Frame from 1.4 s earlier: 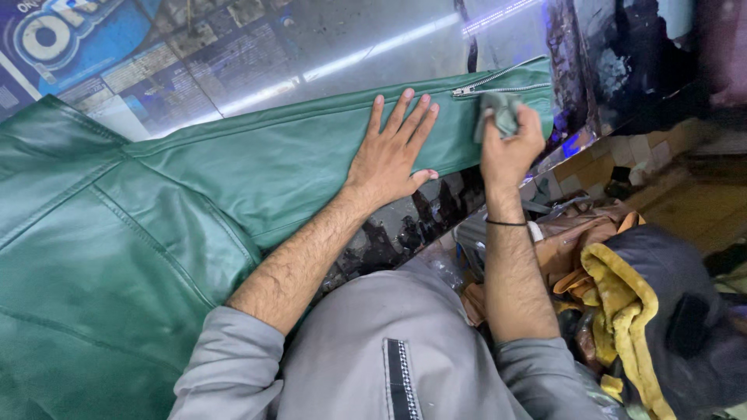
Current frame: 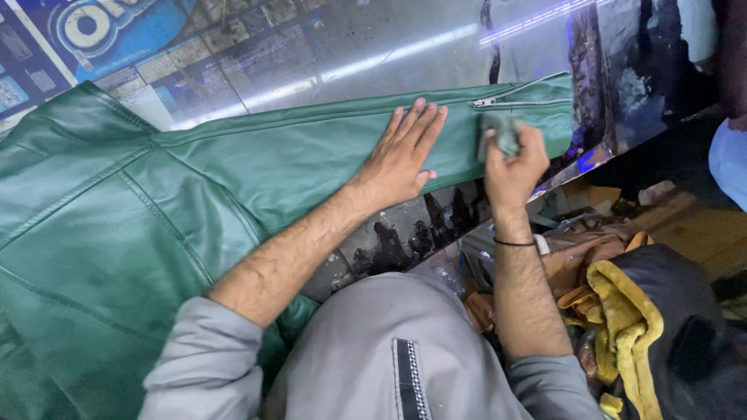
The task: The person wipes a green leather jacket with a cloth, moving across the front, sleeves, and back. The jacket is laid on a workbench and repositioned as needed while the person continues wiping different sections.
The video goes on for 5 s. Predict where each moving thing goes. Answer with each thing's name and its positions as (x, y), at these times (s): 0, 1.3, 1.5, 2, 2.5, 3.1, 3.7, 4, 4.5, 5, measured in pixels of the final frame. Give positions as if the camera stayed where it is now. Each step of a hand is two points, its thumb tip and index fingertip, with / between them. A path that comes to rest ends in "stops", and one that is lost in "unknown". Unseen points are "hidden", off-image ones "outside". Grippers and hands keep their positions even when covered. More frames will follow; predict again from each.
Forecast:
crumpled grey-green cloth: (497, 133) (493, 129) (394, 180) (474, 142) (382, 117) (323, 162) (446, 157) (434, 127) (406, 129) (318, 156)
left hand: (433, 175)/(438, 109) (348, 179)/(341, 90) (338, 178)/(342, 99) (300, 204)/(289, 117) (296, 209)/(285, 118) (296, 214)/(277, 117) (289, 202)/(275, 121) (294, 200)/(261, 118) (288, 198)/(253, 119) (249, 183)/(215, 127)
right hand: (497, 135)/(511, 132) (454, 136)/(466, 123) (430, 183)/(434, 154) (442, 151)/(451, 141) (389, 127)/(394, 115) (352, 171)/(351, 146) (413, 170)/(421, 158) (400, 146)/(409, 128) (395, 139)/(408, 130) (353, 147)/(359, 120)

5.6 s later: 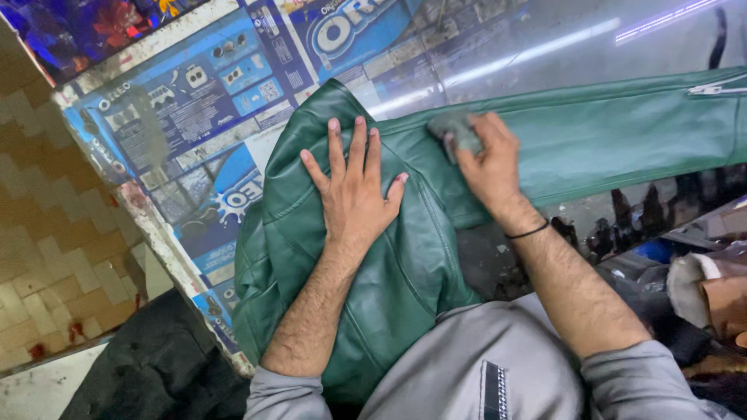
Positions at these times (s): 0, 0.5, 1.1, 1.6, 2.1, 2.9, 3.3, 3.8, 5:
crumpled grey-green cloth: (453, 131) (412, 121) (536, 128) (430, 132) (481, 128) (509, 147) (441, 159) (462, 198) (495, 200)
left hand: (405, 179)/(373, 131) (405, 175)/(359, 117) (407, 175)/(362, 115) (406, 173)/(362, 114) (407, 176)/(364, 117) (437, 210)/(403, 143) (434, 212)/(398, 144) (430, 210)/(411, 146) (453, 243)/(454, 219)
right hand: (449, 145)/(454, 129) (424, 140)/(414, 116) (510, 131)/(521, 115) (449, 144)/(445, 114) (507, 142)/(483, 126) (516, 165)/(509, 146) (471, 160)/(440, 153) (486, 186)/(454, 181) (528, 194)/(527, 176)

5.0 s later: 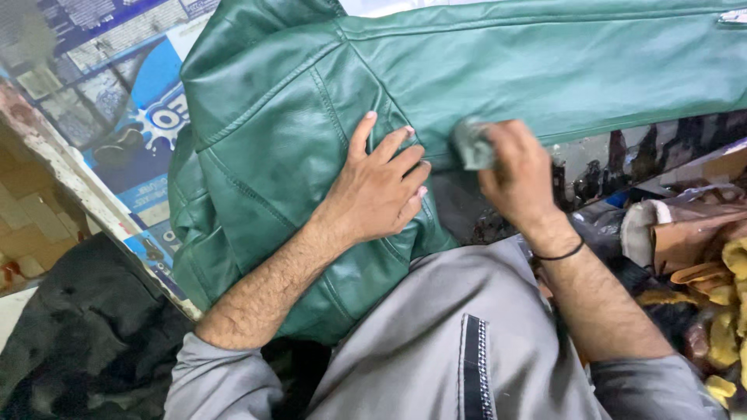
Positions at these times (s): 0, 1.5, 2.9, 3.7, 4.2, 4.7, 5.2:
crumpled grey-green cloth: (473, 144) (695, 80) outside outside outside (614, 75) (438, 123)
left hand: (422, 194)/(424, 165) (512, 203)/(490, 160) (494, 143)/(455, 126) (467, 151)/(437, 132) (413, 163)/(397, 146) (394, 169)/(383, 145) (379, 162)/(371, 142)
right hand: (510, 137)/(512, 114) (711, 77)/(736, 63) outside outside outside outside (439, 117)/(454, 109)

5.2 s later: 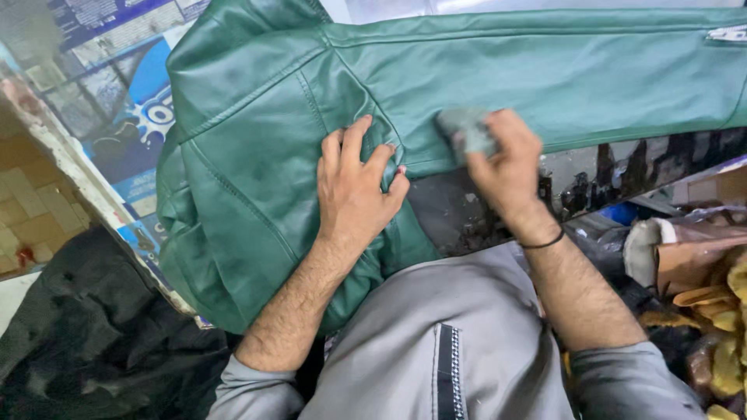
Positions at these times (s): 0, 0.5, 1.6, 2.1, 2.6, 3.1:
crumpled grey-green cloth: (466, 132) (423, 119) (477, 91) (431, 90) (681, 98) (729, 99)
left hand: (399, 172)/(390, 150) (404, 169)/(387, 144) (395, 14)/outside (397, 16)/outside (397, 19)/outside (428, 17)/outside
right hand: (467, 126)/(486, 117) (443, 115)/(447, 93) (459, 115)/(467, 86) (436, 102)/(446, 73) (658, 109)/(681, 87) (726, 99)/outside

